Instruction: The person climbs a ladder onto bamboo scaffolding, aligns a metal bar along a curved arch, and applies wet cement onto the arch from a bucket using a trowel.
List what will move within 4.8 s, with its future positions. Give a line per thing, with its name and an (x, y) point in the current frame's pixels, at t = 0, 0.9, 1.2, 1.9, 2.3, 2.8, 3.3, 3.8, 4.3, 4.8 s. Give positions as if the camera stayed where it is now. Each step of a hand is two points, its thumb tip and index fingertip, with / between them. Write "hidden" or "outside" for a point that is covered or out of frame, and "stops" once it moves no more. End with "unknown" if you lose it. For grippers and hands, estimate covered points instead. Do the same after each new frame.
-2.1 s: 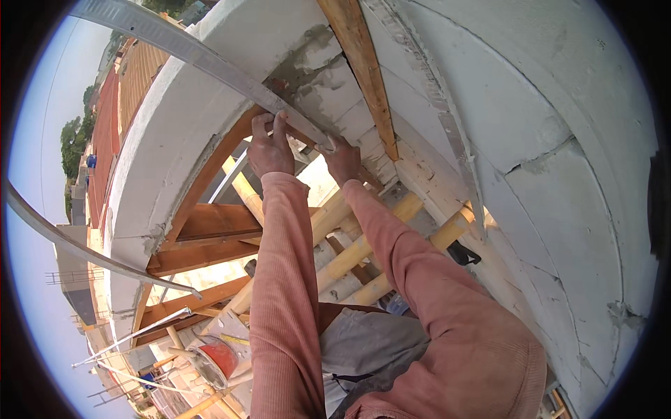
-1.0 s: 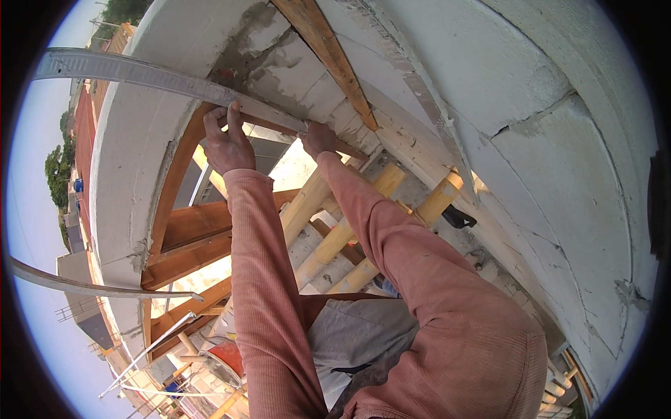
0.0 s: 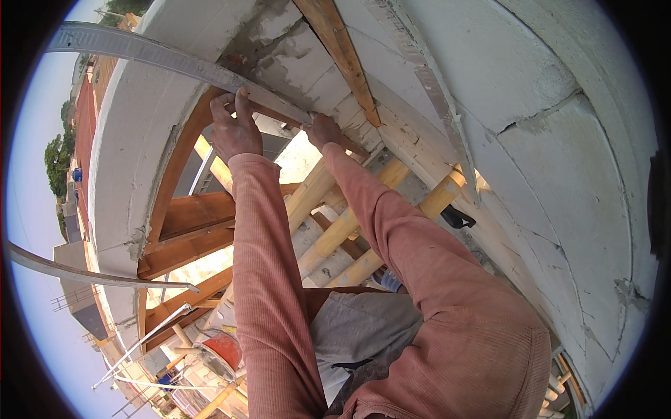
long silver metal bar: (213, 74) (219, 72) (210, 74) (190, 58) (179, 50) (208, 64) (185, 51) (211, 65) (221, 69) (205, 58)
small metal nail: hidden hidden (327, 79) (179, 33) hidden hidden hidden (218, 50) (255, 80) (232, 41)
left hand: (245, 88)/(236, 102) (250, 87)/(238, 100) (245, 91)/(234, 103) (248, 95)/(236, 102) (255, 105)/(232, 101) (249, 96)/(236, 103) (248, 96)/(237, 104) (247, 90)/(239, 100) (246, 89)/(237, 99) (257, 100)/(238, 94)
right hand: (303, 125)/(311, 114) (360, 121)/(356, 130) (326, 89)/(326, 84) (200, 47)/(206, 38) (173, 47)/(181, 44) (228, 73)/(231, 68) (181, 46)/(187, 43) (232, 66)/(240, 59) (270, 87)/(271, 81) (218, 83)/(225, 53)

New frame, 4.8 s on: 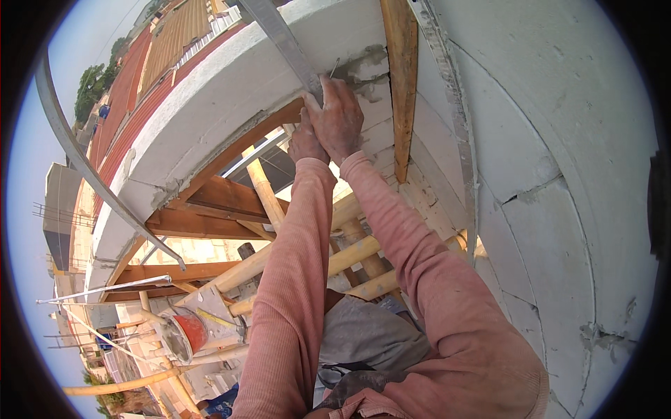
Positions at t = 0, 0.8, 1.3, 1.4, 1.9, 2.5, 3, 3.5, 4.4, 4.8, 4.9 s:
long silver metal bar: (302, 69) (226, 269) (246, 296) (244, 307) (200, 351) outside outside outside outside outside outside
small metal nail: (334, 68) (249, 198) hidden hidden hidden hidden hidden hidden hidden hidden hidden
left hand: (326, 122)/(311, 111) (248, 255)/(254, 248) (249, 293)/(260, 285) (248, 303)/(257, 296) outside outside outside outside outside (502, 418)/(509, 410) (501, 418)/(508, 410)
right hand: (310, 95)/(325, 75) (255, 247)/(239, 215) (317, 253)/(297, 239) (315, 261)/(294, 250) (202, 324)/(186, 306) (231, 345)/(230, 344) (235, 349)/(230, 337) (234, 350)/(230, 337) (252, 361)/(251, 354) (245, 410)/(236, 405) outside

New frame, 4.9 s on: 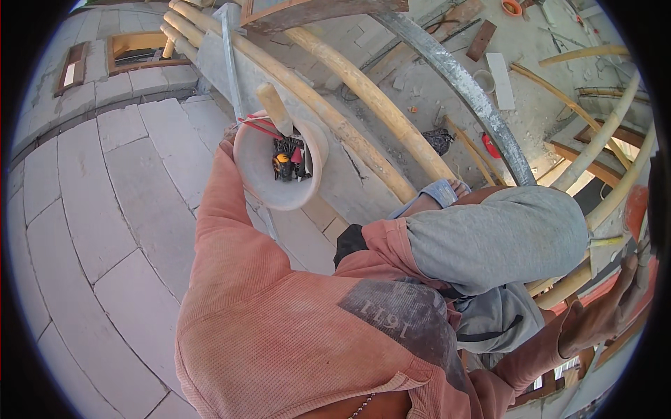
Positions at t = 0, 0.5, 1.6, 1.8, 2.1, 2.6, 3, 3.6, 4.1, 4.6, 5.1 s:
long silver metal bar: (239, 110) (253, 94) (263, 66) (263, 66) (263, 66) (263, 66) (263, 66) (263, 66) (263, 66) (263, 66) hidden
yellow-handled hammer: (605, 242) (605, 242) (605, 242) (605, 242) (605, 242) (605, 242) (603, 234) (483, 130) (341, 147) (384, 199) hidden
red cement bucket: (637, 212) (637, 212) (637, 212) (637, 212) (637, 212) (637, 212) (637, 212) (637, 212) (637, 212) (637, 212) (647, 202)
left hand: (232, 117)/(232, 120) (238, 126)/(243, 130) (193, 102)/(193, 105) (189, 78)/(182, 80) outside (605, 239)/(604, 218) (586, 233)/(595, 218) (449, 151)/(444, 131) (336, 180)/(327, 163) (483, 107)/(476, 92) (648, 200)/(636, 188)
right hand: (603, 257)/(629, 242) (325, 197)/(319, 180) (318, 204)/(316, 178) (502, 378)/(534, 378) unknown

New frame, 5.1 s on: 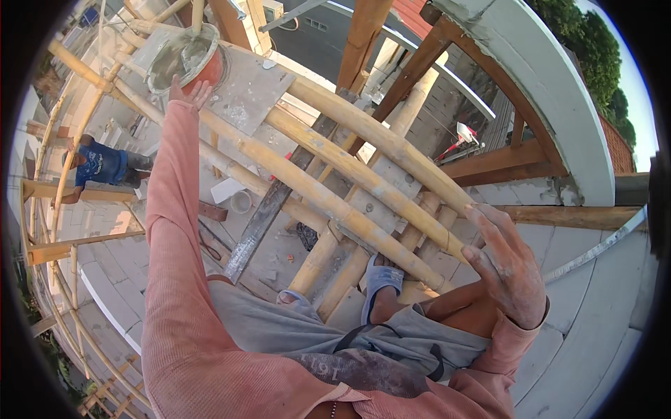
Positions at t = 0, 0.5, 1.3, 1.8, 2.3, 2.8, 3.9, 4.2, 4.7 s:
red cement bucket: (189, 63) (227, 62) (380, 159) (390, 159) (431, 188) (442, 198) (411, 177) (420, 179) (386, 162)
wooden-handled trowel: (196, 29) (251, 17) (484, 215) (433, 184) (499, 180) (445, 230) (473, 227) (452, 221) (460, 221)
left hand: (181, 72)/(194, 82) (199, 79)/(212, 80) (334, 156)/(332, 161) (346, 148)/(349, 136) (405, 164)/(409, 141) (414, 185)/(423, 156) (375, 163)/(382, 148) (381, 167)/(387, 156) (341, 144)/(351, 140)
right hand: (472, 255)/(475, 211) (478, 274)/(491, 237) (446, 196)/(447, 171) (422, 188)/(428, 175) (497, 195)/(503, 190) (428, 236)/(437, 229) (439, 232)/(443, 242) (435, 231)/(438, 221) (440, 221)/(445, 215)

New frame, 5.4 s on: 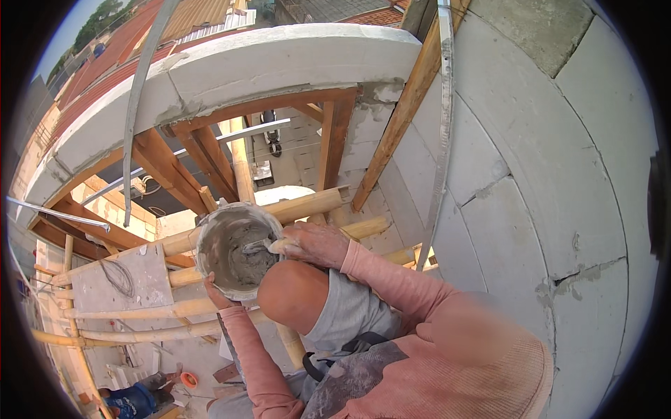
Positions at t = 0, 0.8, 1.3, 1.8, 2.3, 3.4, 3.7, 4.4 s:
right hand: (284, 250)/(289, 237) (287, 260)/(287, 247) (393, 44)/(397, 16) (391, 59)/(385, 30) (389, 62)/(383, 32) (392, 63)/(384, 33) stops

